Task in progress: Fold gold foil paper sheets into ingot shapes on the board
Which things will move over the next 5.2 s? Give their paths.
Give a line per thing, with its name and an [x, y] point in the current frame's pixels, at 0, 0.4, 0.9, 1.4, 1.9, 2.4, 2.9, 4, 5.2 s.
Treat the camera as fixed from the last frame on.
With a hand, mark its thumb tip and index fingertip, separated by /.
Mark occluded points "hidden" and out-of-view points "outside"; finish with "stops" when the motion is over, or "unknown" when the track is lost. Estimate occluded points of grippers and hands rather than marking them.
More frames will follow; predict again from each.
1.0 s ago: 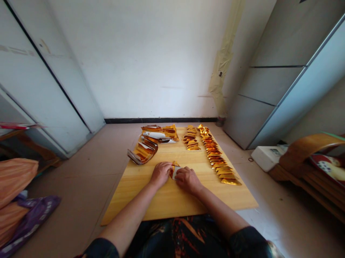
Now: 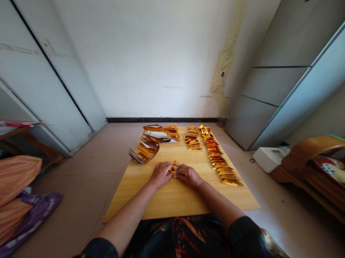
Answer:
right hand: [176, 175]/[175, 178] [176, 174]/[175, 176] [176, 171]/[177, 173] [177, 172]/[177, 173] [177, 171]/[177, 173] [182, 173]/[179, 173] [184, 172]/[179, 169] [173, 178]/[176, 168] [180, 177]/[178, 168]

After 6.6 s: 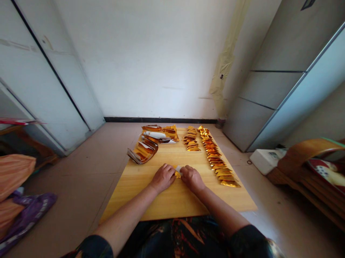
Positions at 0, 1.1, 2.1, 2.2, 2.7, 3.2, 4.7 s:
left hand: [175, 176]/[174, 176] [173, 179]/[175, 179] [173, 178]/[174, 174] [172, 177]/[172, 176] [171, 174]/[173, 176] [170, 173]/[175, 172] [171, 166]/[173, 164]
right hand: [182, 174]/[181, 173] [181, 181]/[181, 184] [180, 178]/[181, 180] [181, 177]/[182, 179] [182, 174]/[183, 177] [183, 171]/[183, 174] [183, 166]/[185, 168]

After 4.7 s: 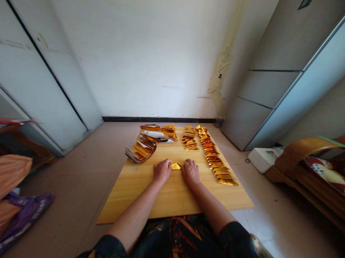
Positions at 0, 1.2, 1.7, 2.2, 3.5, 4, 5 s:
right hand: [182, 165]/[184, 166] [184, 165]/[184, 166] [178, 170]/[177, 171] [179, 167]/[177, 169] [181, 169]/[179, 167] [184, 168]/[181, 167] [176, 166]/[173, 166]

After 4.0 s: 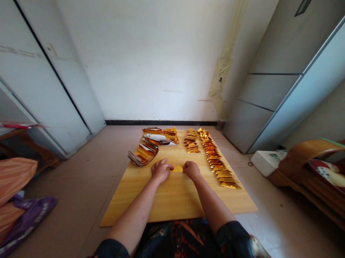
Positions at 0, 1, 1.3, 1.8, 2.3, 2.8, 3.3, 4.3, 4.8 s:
right hand: [186, 171]/[183, 170] [178, 169]/[175, 168] [178, 169]/[176, 169] [170, 170]/[175, 166] [174, 171]/[175, 168] [171, 171]/[175, 166] [177, 169]/[177, 168] [182, 170]/[179, 171] [181, 168]/[181, 172]

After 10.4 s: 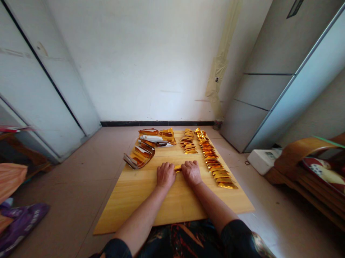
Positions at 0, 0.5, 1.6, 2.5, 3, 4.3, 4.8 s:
gold foil paper piece: [177, 168] [190, 158] [191, 156] stops
left hand: [172, 170]/[173, 169] [176, 171]/[175, 166] [176, 172]/[175, 169] [176, 172]/[175, 170] [175, 171]/[175, 170] [187, 166]/[188, 158] [188, 165]/[188, 157]
right hand: [181, 168]/[183, 170] [195, 157]/[195, 160] [195, 156]/[195, 158] [195, 156]/[195, 158] [194, 160]/[193, 158] [199, 162]/[196, 159] [198, 160]/[196, 158]

